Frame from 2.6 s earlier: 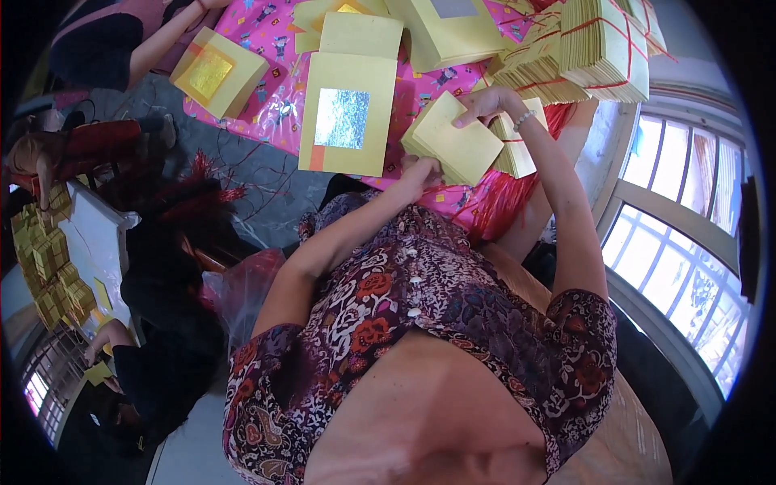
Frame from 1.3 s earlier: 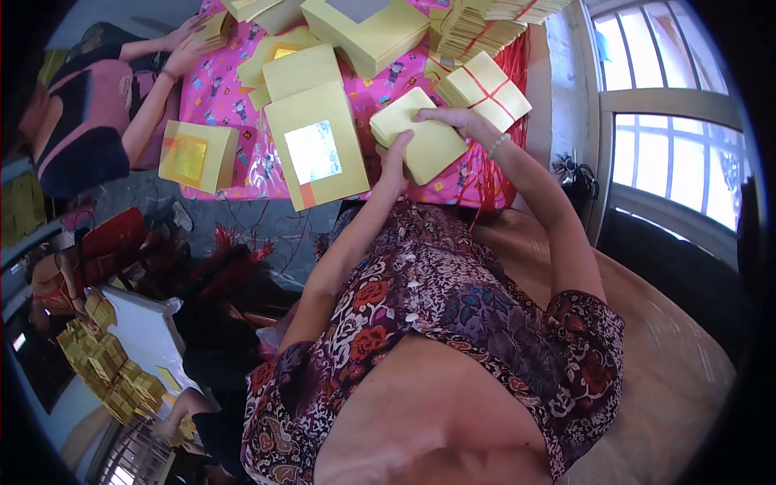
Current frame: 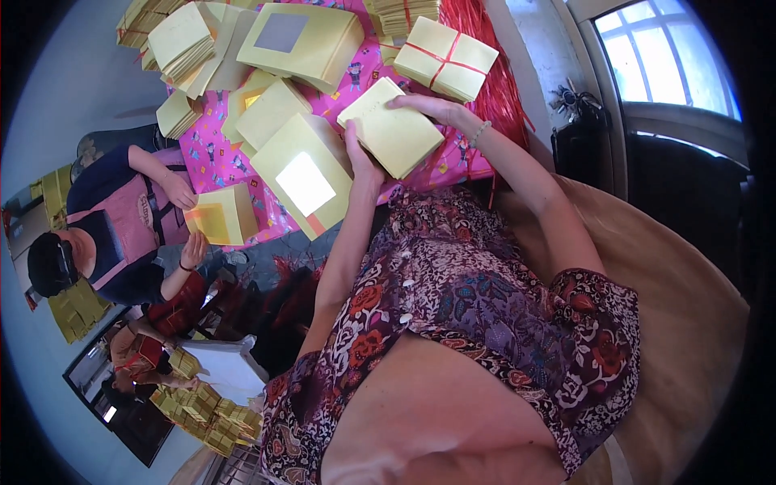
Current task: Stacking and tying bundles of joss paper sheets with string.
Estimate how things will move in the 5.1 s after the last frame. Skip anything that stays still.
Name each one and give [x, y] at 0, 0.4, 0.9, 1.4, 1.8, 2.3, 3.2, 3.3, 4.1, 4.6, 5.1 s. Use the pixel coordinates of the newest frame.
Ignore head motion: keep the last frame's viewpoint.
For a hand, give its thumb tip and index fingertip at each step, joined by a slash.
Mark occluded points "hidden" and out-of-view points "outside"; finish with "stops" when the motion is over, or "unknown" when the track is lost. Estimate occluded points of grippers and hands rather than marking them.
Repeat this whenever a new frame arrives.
stack of yellow joss paper: [392, 129] [392, 133] [395, 140] [392, 142] [386, 143] [381, 147] [379, 146] [380, 145] [379, 132] [383, 129] [392, 121]
left hand: [353, 120]/[373, 111] [344, 123]/[372, 114] [333, 124]/[365, 110] [328, 130]/[361, 113] [337, 127]/[361, 110] [336, 129]/[358, 112] [330, 132]/[352, 113] [331, 129]/[353, 110] [354, 140]/[382, 130] [355, 139]/[384, 129] [291, 97]/[300, 94]
right hand: [386, 104]/[385, 113] [385, 108]/[382, 113] [382, 116]/[393, 87] [378, 110]/[384, 94] [374, 105]/[375, 101] [371, 110]/[376, 102] [370, 108]/[372, 107] [371, 103]/[375, 102] [410, 102]/[390, 115] [411, 101]/[392, 115] [477, 119]/[461, 121]

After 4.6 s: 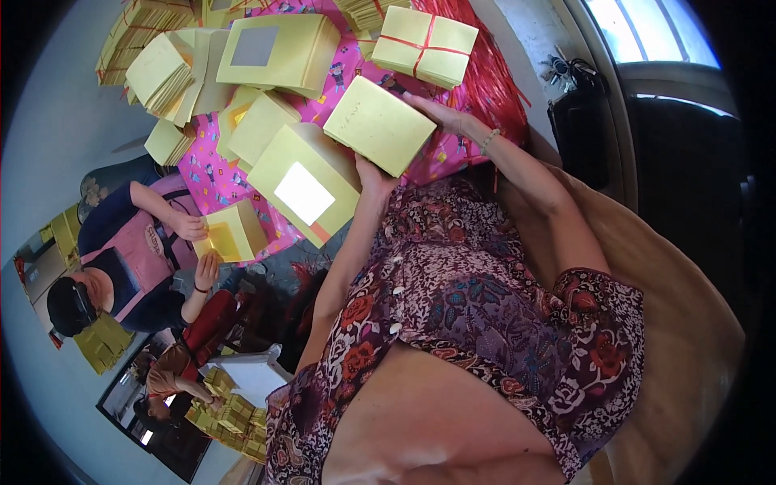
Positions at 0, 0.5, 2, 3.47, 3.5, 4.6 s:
left hand: [352, 139]/[381, 126] [276, 108]/[288, 103] [354, 91]/[366, 107] [344, 126]/[361, 116] [345, 125]/[361, 116] [345, 130]/[353, 122]
right hand: [402, 94]/[387, 111] [474, 103]/[459, 108] [441, 136]/[400, 130] [359, 89]/[362, 106] [359, 90]/[362, 106] outside

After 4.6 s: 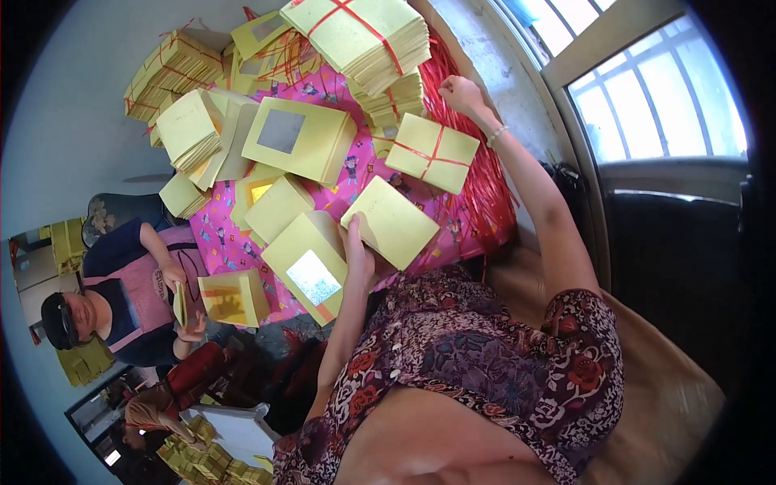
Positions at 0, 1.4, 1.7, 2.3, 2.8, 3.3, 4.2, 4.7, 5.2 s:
stack of yellow joss paper: [390, 222] [365, 219] stops
red plastic string: [444, 92] [489, 91] [478, 100] [384, 164] [387, 186] [385, 205] [386, 206] [394, 208] [399, 217]
left hand: [350, 217]/[357, 210] [380, 177]/[377, 160] [439, 153]/[459, 155] [240, 233]/[258, 199] [333, 238]/[342, 224] [334, 249]/[340, 236] [352, 242]/[356, 235] [360, 239]/[365, 229] [363, 243]/[370, 238]
right hand: [438, 89]/[445, 86] [535, 63]/[530, 66] [565, 81]/[553, 82] [523, 96]/[506, 90] [438, 129]/[442, 123] [412, 154]/[418, 152] [404, 172]/[404, 169] [402, 182]/[405, 185] [396, 185]/[397, 188]

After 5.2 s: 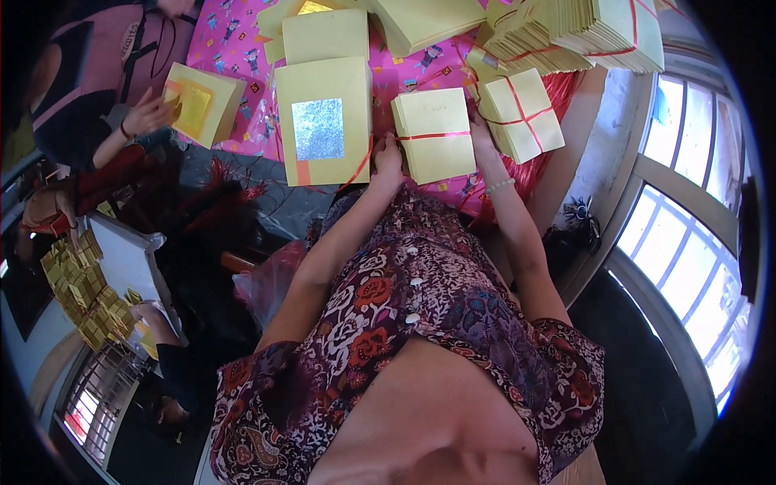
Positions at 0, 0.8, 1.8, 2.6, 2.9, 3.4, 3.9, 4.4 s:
stack of yellow joss paper: [434, 135] [439, 143] [463, 146] [445, 152] [442, 153] stops
red plastic string: [436, 135] [443, 149] [431, 166] [396, 186] [402, 174] [443, 137] [428, 141] [432, 166]
left hand: [387, 130]/[393, 129] [389, 137]/[394, 138] [398, 131]/[411, 126] [428, 170]/[443, 166] [429, 161]/[443, 152] [437, 136]/[446, 125] [442, 137]/[447, 132] [448, 151]/[451, 143]
right hand: [458, 109]/[454, 112] [462, 127]/[461, 122] [507, 218]/[503, 214] [452, 106]/[451, 109] [452, 103]/[454, 102] [443, 153]/[445, 145] [433, 170]/[435, 163] [439, 193]/[430, 185]

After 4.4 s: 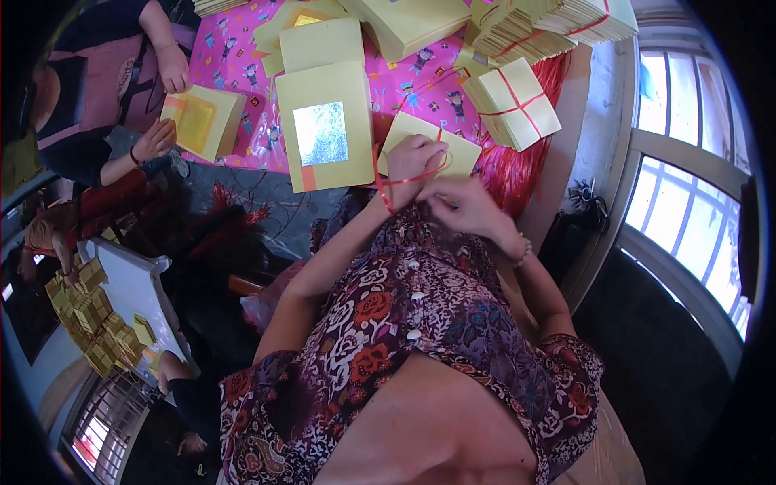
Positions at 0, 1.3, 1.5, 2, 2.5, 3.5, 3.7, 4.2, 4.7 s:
red plastic string: [427, 172] [430, 179] [433, 168] [433, 154] stops
left hand: [441, 156]/[444, 148] [447, 160]/[453, 147] [446, 153]/[440, 145] [444, 150]/[433, 140] [443, 151]/[436, 142] [405, 147]/[407, 143] [398, 144]/[399, 142] [394, 141]/[393, 141] [391, 139]/[393, 142]
right hand: [436, 198]/[426, 190] [457, 103]/[450, 86] [456, 153]/[454, 140] [447, 148]/[449, 141] [448, 137]/[450, 130] [454, 145]/[458, 140] [466, 152]/[471, 150] [465, 169]/[468, 166] [468, 169]/[470, 170]

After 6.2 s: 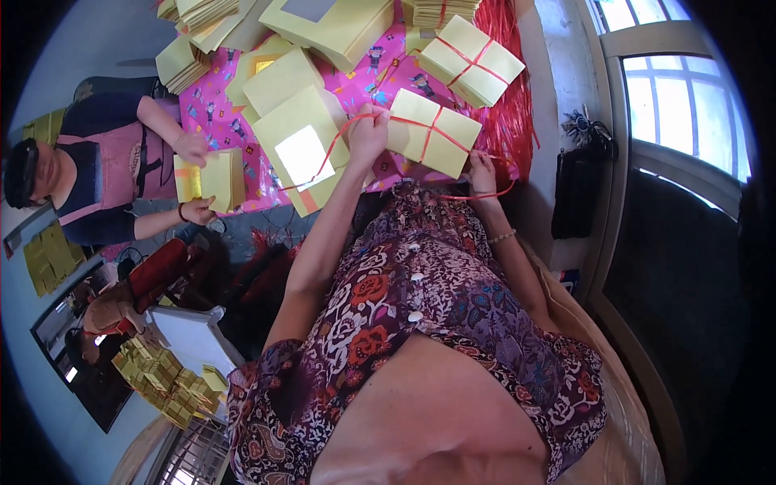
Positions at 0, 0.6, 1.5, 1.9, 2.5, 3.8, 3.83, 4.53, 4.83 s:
stack of yellow joss paper: [433, 132] [433, 132] [436, 150] [443, 145] [417, 115] [409, 125] [410, 125] [414, 123] [416, 124]
red plastic string: [432, 127] [430, 139] [437, 152] [449, 171] [412, 109] [415, 124] stops
left hand: [384, 111]/[381, 113] [380, 118]/[379, 124] [393, 120]/[390, 125] [384, 107]/[389, 108] [376, 93]/[387, 89] [458, 120]/[459, 115] [457, 119]/[458, 115] [463, 126]/[459, 125] [461, 120]/[467, 120]
right hand: [472, 149]/[464, 150] [469, 156]/[464, 159] [470, 156]/[468, 160] [478, 147]/[476, 141] [479, 104]/[476, 105] [473, 132]/[471, 123] [471, 131]/[469, 122] [473, 123]/[473, 110] [471, 135]/[474, 130]

